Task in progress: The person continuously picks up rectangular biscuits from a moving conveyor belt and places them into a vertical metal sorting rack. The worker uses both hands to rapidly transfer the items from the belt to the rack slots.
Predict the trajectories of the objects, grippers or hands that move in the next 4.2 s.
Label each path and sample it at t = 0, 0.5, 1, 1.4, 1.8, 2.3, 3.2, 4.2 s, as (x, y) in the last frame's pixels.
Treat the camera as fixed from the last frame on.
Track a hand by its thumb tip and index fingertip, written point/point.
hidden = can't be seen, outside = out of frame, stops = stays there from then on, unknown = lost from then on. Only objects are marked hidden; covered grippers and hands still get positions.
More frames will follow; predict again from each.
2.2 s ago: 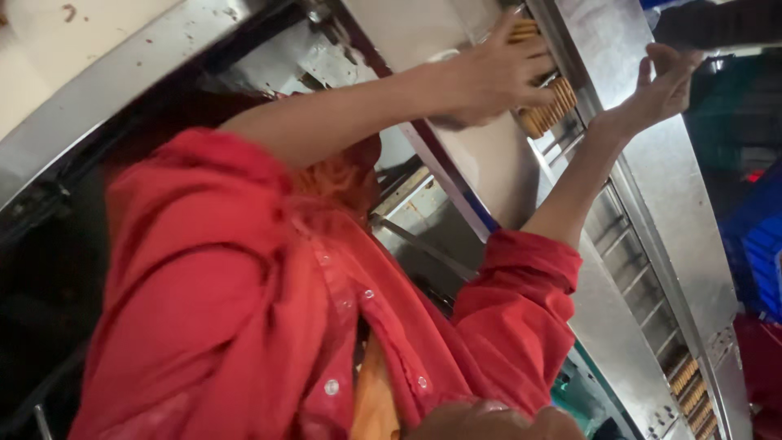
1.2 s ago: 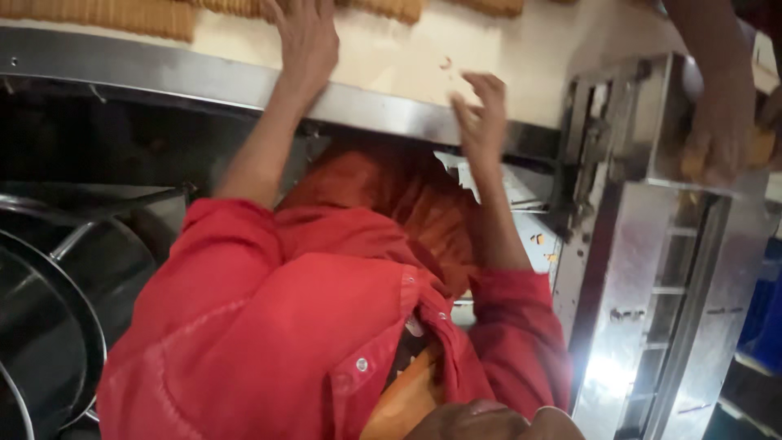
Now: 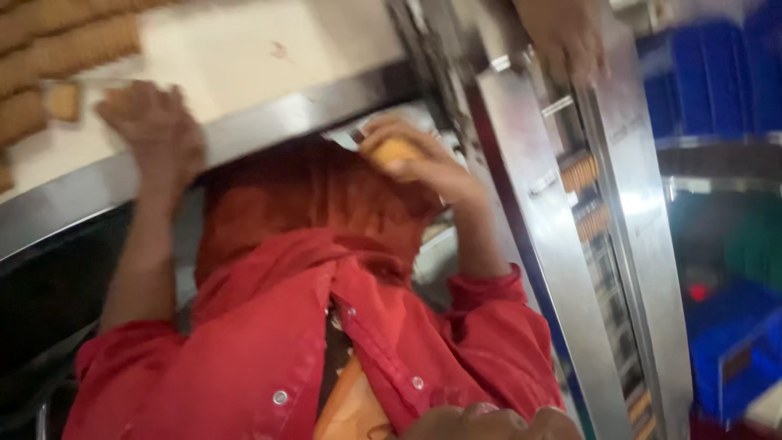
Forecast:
stack of rectangular biscuits: (134, 104) (307, 64) (600, 181) (666, 267) hidden hidden hidden hidden
stack of rectangular biscuits: (393, 152) (600, 173) (625, 229) (625, 229) hidden hidden hidden hidden
stack of rectangular biscuits: hidden hidden hidden hidden hidden (17, 118) (56, 108) (554, 90)
stack of rectangular biscuits: hidden hidden hidden hidden hidden (149, 0) (608, 141) (616, 209)
left hand: (176, 125)/(172, 110) (305, 77)/(308, 38) (595, 215)/(617, 214) (394, 119)/(412, 75) (72, 102)/outside (75, 125)/(46, 109) (84, 124)/(68, 105) (492, 190)/(518, 191)
right hand: (395, 172)/(375, 151) (577, 184)/(583, 156) (736, 185)/(735, 178) (677, 136)/(677, 127) (355, 66)/(353, 54) (159, 41)/outside (574, 140)/(589, 122) (704, 165)/(689, 154)

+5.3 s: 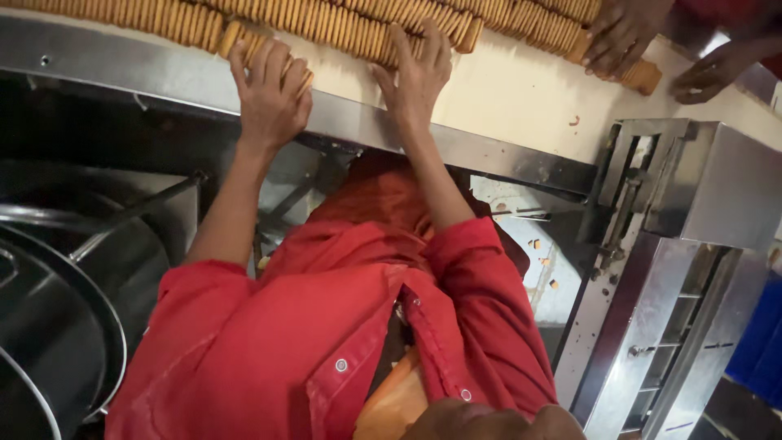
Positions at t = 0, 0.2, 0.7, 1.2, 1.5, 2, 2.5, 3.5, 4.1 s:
stack of rectangular biscuits: (266, 59) (264, 55) (275, 29) (578, 196) (710, 358) (669, 390) hidden hidden hidden
stack of rectangular biscuits: (411, 50) (415, 84) (646, 176) (711, 371) (703, 398) (703, 398) hidden hidden hidden
stack of rectangular biscuits: hidden hidden hidden hidden hidden hidden hidden (615, 141) (669, 285)
left hand: (302, 87)/(296, 65) (301, 83)/(296, 62) (299, 61)/(297, 42) (568, 215)/(583, 210) (667, 388)/(691, 405) (591, 266)/(634, 279) (422, 30)/outside (371, 59)/(382, 48) (374, 58)/(383, 42)
right hand: (376, 69)/(399, 32) (386, 85)/(401, 56) (607, 169)/(656, 163) (755, 387)/(722, 354) outside/(776, 383) outside (519, 102)/(533, 81) (595, 155)/(613, 125) (685, 291)/(703, 274)

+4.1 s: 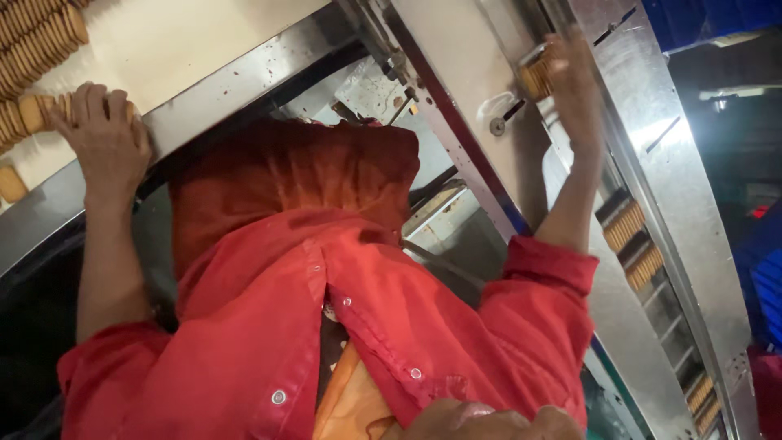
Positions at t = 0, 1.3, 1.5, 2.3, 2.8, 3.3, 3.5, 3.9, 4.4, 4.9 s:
stack of rectangular biscuits: (88, 112) (598, 155) hidden hidden hidden hidden hidden hidden hidden hidden
stack of rectangular biscuits: hidden hidden hidden outside (8, 196) (22, 197) (50, 190) (486, 131) (486, 178) hidden
stack of rectangular biscuits: hidden hidden hidden (41, 129) (70, 138) (337, 80) (511, 106) (528, 163) hidden hidden
left hand: (128, 128)/(119, 112) (344, 174)/(387, 152) (208, 177)/(186, 122) (5, 195)/outside (61, 200)/(43, 189) (81, 209)/(64, 200) (98, 194)/(77, 179) (473, 183)/(498, 180) (400, 202)/(434, 197) unknown
right hand: (562, 66)/(563, 35) (684, 96)/(681, 92) (637, 145)/(638, 142) (47, 155)/(23, 116) (73, 172)/(53, 136) (343, 74)/(342, 49) (501, 106)/(508, 81) (648, 102)/(609, 95) (579, 88)/(568, 81) (123, 79)/(115, 35)

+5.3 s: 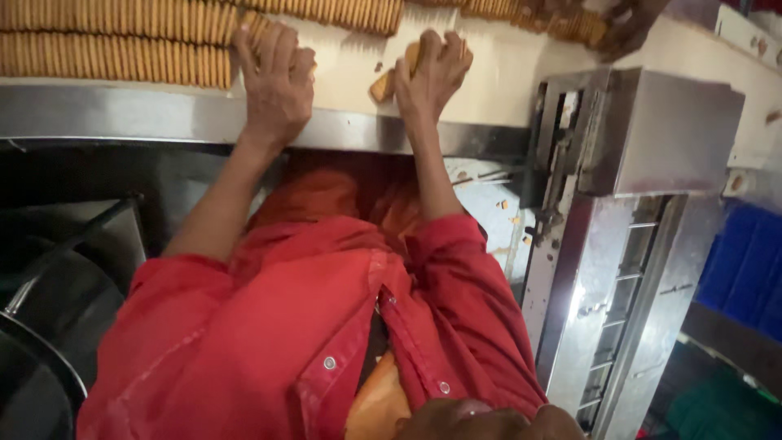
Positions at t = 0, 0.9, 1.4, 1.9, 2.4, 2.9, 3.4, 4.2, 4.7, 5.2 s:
stack of rectangular biscuits: (274, 46) (586, 216) (652, 305) hidden hidden hidden hidden hidden hidden hidden
stack of rectangular biscuits: (430, 59) (658, 307) (659, 352) hidden hidden hidden hidden hidden hidden hidden
stack of rectangular biscuits: hidden hidden hidden hidden (229, 52) (247, 47) (589, 198) (624, 331) hidden hidden
stack of rectangular biscuits: hidden hidden hidden hidden (396, 13) (566, 125) (636, 279) (618, 379) hidden hidden
stack of rectangular biscuits: hidden hidden hidden hidden hidden hidden hidden hidden (293, 41) (275, 19)
stack of rectangular biscuits: hidden hidden hidden hidden hidden hidden hidden hidden (402, 3) (393, 29)
left hand: (307, 72)/(302, 59) (581, 233)/(594, 236) (616, 303)/(635, 307) (285, 60)/outside (264, 81)/(260, 60) (268, 89)/(270, 66) (565, 221)/(587, 217) unknown
right hand: (403, 61)/(421, 35) (613, 296)/(674, 288) (761, 330)/(763, 323) (483, 152)/(495, 136) (369, 30)/(388, 2) (517, 116)/(558, 100) (595, 279)/(659, 271) (660, 239)/(658, 233) (361, 13)/outside (391, 28)/(395, 27)

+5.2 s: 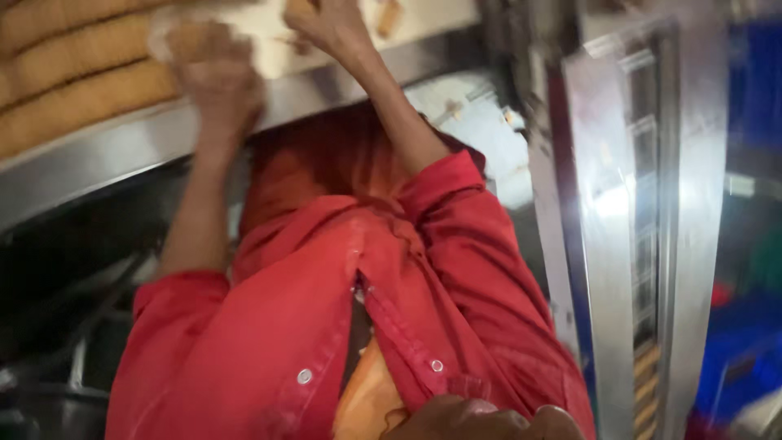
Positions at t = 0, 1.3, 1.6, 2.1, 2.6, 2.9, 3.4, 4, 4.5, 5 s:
stack of rectangular biscuits: (202, 46) (635, 134) (635, 134) hidden hidden hidden hidden hidden hidden hidden
stack of rectangular biscuits: (312, 10) (656, 197) (656, 197) hidden hidden hidden hidden hidden hidden hidden
stack of rectangular biscuits: hidden hidden hidden (154, 54) (184, 66) (194, 58) (281, 46) (648, 137) (663, 212) hidden
stack of rectangular biscuits: hidden hidden hidden hidden outside outside (670, 176) (663, 201) (663, 201) hidden
left hand: (241, 75)/(241, 52) (616, 233)/(648, 240) (365, 104)/(364, 39) (187, 64)/(175, 37) (224, 85)/(213, 62) (238, 79)/(233, 55) (297, 64)/(292, 41) (640, 193)/(660, 194) (462, 140)/(513, 130) unknown
right hand: (294, 16)/(301, 11) outside (742, 198)/(729, 193) (314, 8)/outside outside (258, 2)/outside (642, 178)/(670, 149) (777, 180)/outside (765, 169)/(764, 165) (391, 37)/(392, 26)

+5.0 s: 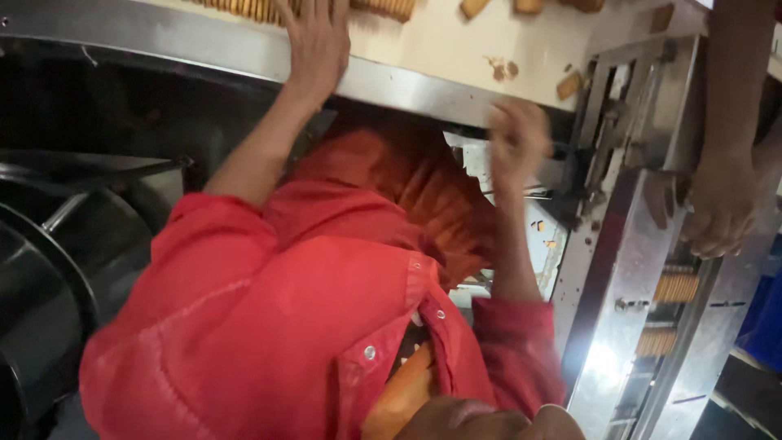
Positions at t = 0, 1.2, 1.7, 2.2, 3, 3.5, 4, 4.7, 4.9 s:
stack of rectangular biscuits: hidden (349, 42) (670, 276) (668, 346) hidden hidden hidden hidden hidden
stack of rectangular biscuits: hidden (726, 267) (665, 312) hidden hidden hidden hidden hidden hidden
stack of rectangular biscuits: hidden hidden hidden hidden hidden outside outside (341, 5) (352, 6)
stack of rectangular biscuits: hidden hidden hidden hidden outside outside (417, 29) (606, 203) (593, 241)
right hand: (498, 121)/(503, 113) (687, 256)/(714, 246) (745, 303)/(732, 292) (757, 306)/(770, 310) outside (385, 16)/outside (414, 51)/(424, 22) (608, 187)/(656, 177) (522, 93)/(530, 80)

